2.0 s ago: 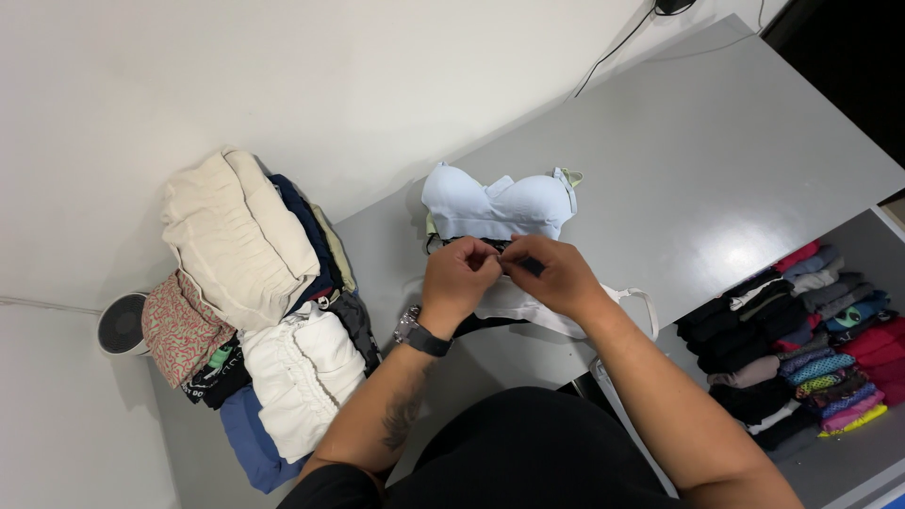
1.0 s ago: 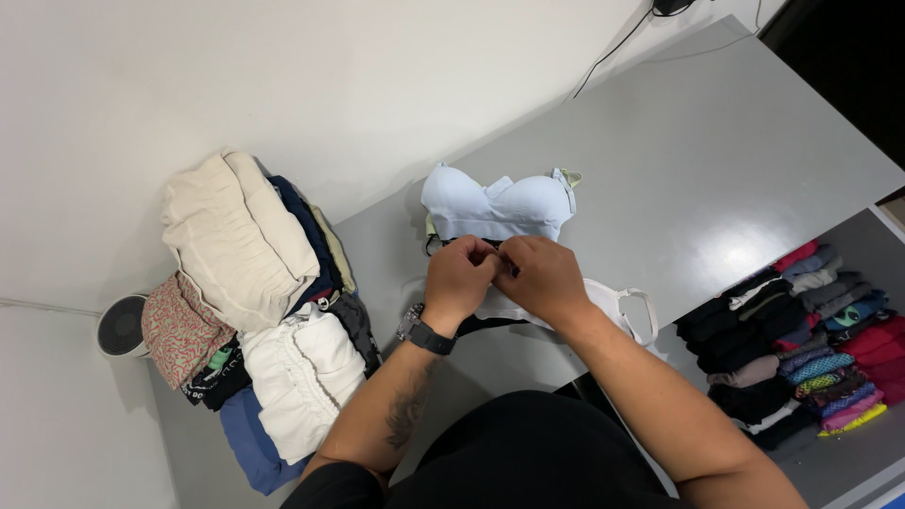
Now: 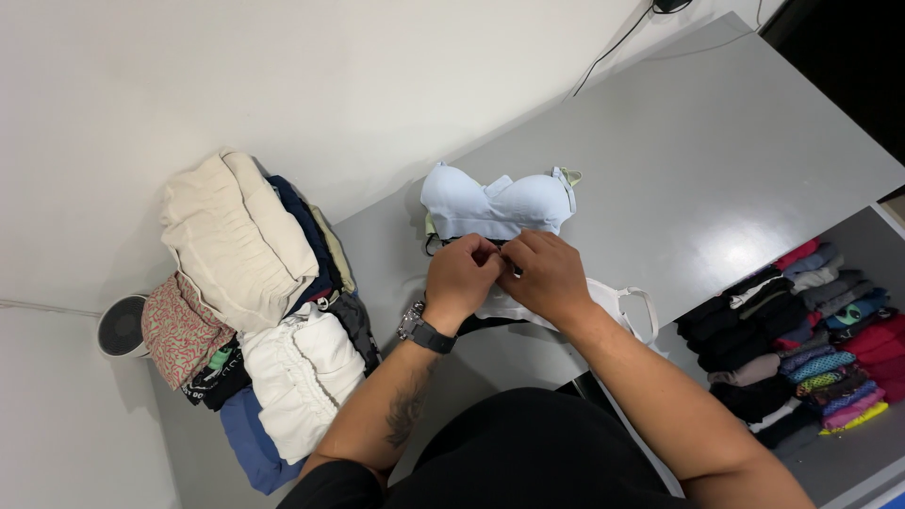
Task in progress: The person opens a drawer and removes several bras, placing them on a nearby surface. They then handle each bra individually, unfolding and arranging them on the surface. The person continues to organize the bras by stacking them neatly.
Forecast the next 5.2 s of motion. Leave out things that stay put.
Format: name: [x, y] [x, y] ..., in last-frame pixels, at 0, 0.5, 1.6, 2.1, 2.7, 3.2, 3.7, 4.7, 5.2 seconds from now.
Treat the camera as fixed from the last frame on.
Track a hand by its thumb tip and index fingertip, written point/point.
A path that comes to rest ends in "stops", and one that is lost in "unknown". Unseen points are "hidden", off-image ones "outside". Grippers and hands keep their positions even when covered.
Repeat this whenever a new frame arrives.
left hand: [494, 256]/[496, 257] [495, 262]/[497, 261] [496, 258]/[493, 260] [495, 259]/[497, 259] [499, 264]/[497, 264] [487, 257]/[493, 257] [493, 261]/[494, 259] [475, 254]/[480, 253] [480, 256]/[486, 256]
right hand: [510, 259]/[508, 259] [504, 262]/[504, 264] [505, 261]/[507, 259] [505, 263]/[511, 263] [501, 270]/[511, 269] [503, 272]/[510, 263] [501, 263]/[509, 257] [509, 273]/[513, 255] [506, 283]/[514, 276]

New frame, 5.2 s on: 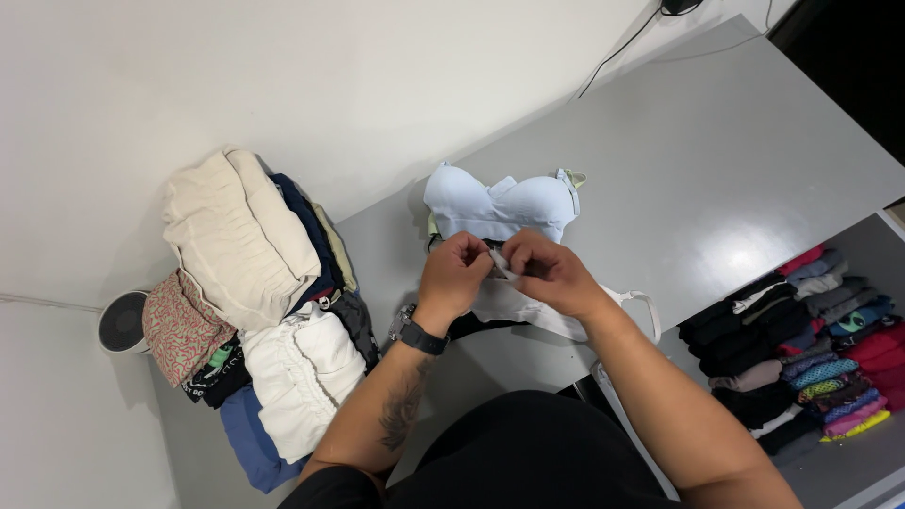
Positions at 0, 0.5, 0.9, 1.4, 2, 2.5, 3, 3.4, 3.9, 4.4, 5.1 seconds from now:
left hand: [483, 256]/[489, 257] [482, 245]/[488, 244] [483, 258]/[483, 242] [484, 254]/[489, 238] [484, 261]/[495, 240] [434, 237]/[432, 225] [433, 242]/[431, 231] [471, 358]/[486, 313] [499, 285]/[496, 276] [503, 284]/[511, 280] [505, 281]/[510, 279]
right hand: [509, 284]/[517, 277] [505, 268]/[509, 245] [568, 208]/[577, 202] [486, 268]/[487, 250] [496, 265]/[500, 269] [555, 221]/[554, 238] [553, 233]/[544, 241] [528, 248]/[526, 251] [515, 270]/[515, 255] [522, 270]/[525, 252] [523, 270]/[524, 255]

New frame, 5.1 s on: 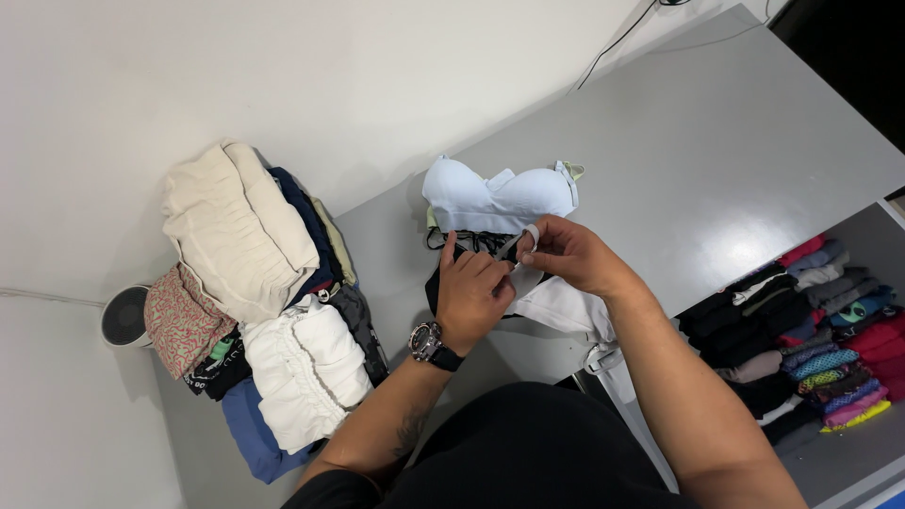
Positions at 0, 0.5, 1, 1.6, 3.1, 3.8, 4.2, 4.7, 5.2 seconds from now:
white bra: [536, 297] [536, 298] [534, 302] [533, 302] [542, 296] [520, 206] [500, 201] [496, 199] [501, 193]
left hand: [502, 273]/[507, 271] [502, 274]/[508, 272] [512, 273]/[509, 269] [513, 271]/[511, 269] [466, 235]/[473, 234] [419, 156]/[421, 153] [425, 159]/[428, 155] [446, 178]/[435, 157] [495, 197]/[459, 164]
right hand: [520, 262]/[521, 247] [517, 262]/[520, 251] [518, 263]/[521, 253] [513, 259]/[516, 248] [554, 317]/[545, 277] [630, 176]/[626, 175] [568, 152]/[572, 173] [592, 174]/[599, 184] [593, 176]/[588, 172]

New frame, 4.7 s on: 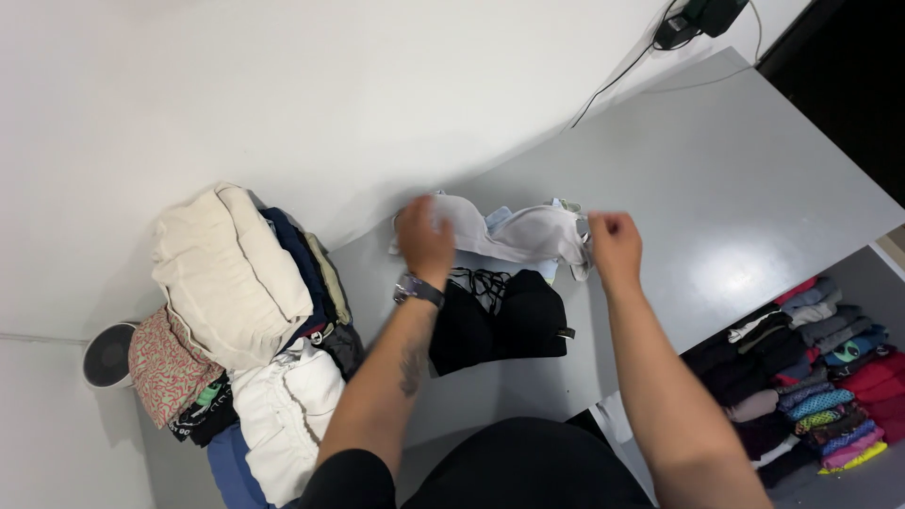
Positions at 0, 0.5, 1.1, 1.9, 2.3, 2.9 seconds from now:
left hand: [444, 217]/[433, 197] [492, 238]/[457, 203] [475, 252]/[447, 207] [526, 283]/[504, 247] [591, 312]/[581, 277] [758, 408]/[768, 372]
right hand: [590, 216]/[596, 225] [592, 221]/[586, 216] [544, 258]/[548, 219] [555, 298]/[561, 273] [619, 318]/[630, 293] [781, 413]/[791, 389]

